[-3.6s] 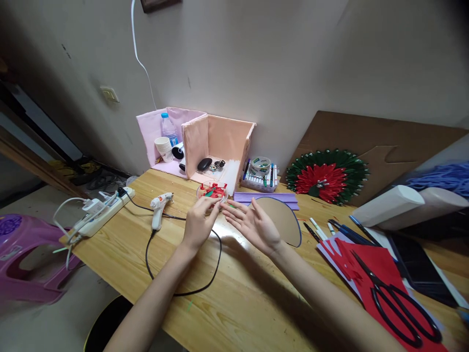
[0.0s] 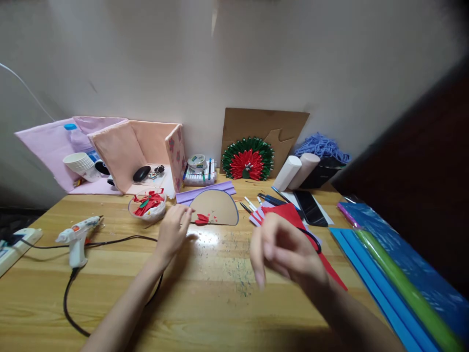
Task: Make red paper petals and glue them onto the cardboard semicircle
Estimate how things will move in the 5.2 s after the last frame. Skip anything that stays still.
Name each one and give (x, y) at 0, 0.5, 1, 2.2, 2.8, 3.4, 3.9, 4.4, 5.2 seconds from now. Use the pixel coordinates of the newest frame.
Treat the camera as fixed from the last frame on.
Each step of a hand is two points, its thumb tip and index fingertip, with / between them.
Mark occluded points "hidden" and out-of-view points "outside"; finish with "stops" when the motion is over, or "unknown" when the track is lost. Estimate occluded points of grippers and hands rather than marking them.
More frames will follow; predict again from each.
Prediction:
small red paper petal: hidden (257, 258) (232, 221) (226, 223) (229, 223) (227, 234) (227, 228) (228, 227) (231, 225)
left hand: (190, 211)/(194, 213) (258, 255)/(255, 253) (228, 222)/(227, 222) (230, 231)/(226, 231) (187, 230)/(191, 230) (207, 233)/(200, 232) (209, 226)/(210, 228) (223, 237)/(221, 235) (193, 219)/(198, 221)
right hand: (256, 243)/(245, 243) (258, 249)/(258, 249) (234, 224)/(235, 219) (230, 226)/(228, 217) (233, 227)/(231, 213) (229, 237)/(219, 221) (227, 227)/(218, 215) (226, 232)/(216, 221) (231, 227)/(224, 219)

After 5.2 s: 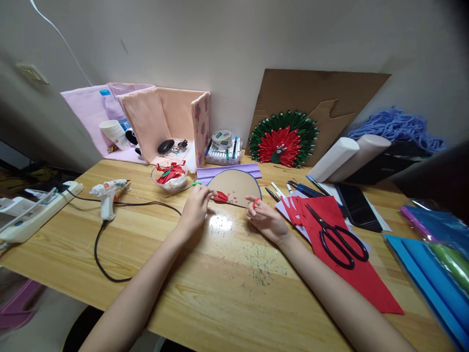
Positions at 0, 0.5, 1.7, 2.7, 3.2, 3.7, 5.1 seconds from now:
small red paper petal: (254, 205) (258, 194) (241, 190) (240, 193) (239, 194) stops
left hand: (212, 193)/(218, 197) (183, 178)/(181, 180) (206, 183)/(206, 187) (164, 163)/(166, 158) (165, 166)/(171, 157) (184, 167)/(188, 177) (235, 193)/(235, 201)
right hand: (254, 208)/(246, 198) (257, 198)/(255, 195) (242, 191)/(242, 194) (240, 194)/(240, 196) (240, 196)/(239, 196) stops

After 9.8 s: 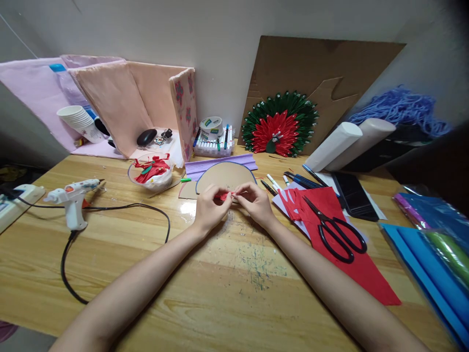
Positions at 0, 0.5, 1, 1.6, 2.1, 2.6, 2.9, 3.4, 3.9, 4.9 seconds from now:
right hand: (235, 196)/(237, 194) (235, 194)/(240, 192) (234, 196)/(239, 193) (235, 197)/(240, 195) (235, 195)/(242, 192) (235, 195)/(233, 193) (235, 193)/(234, 195) (240, 189)/(239, 191) stops

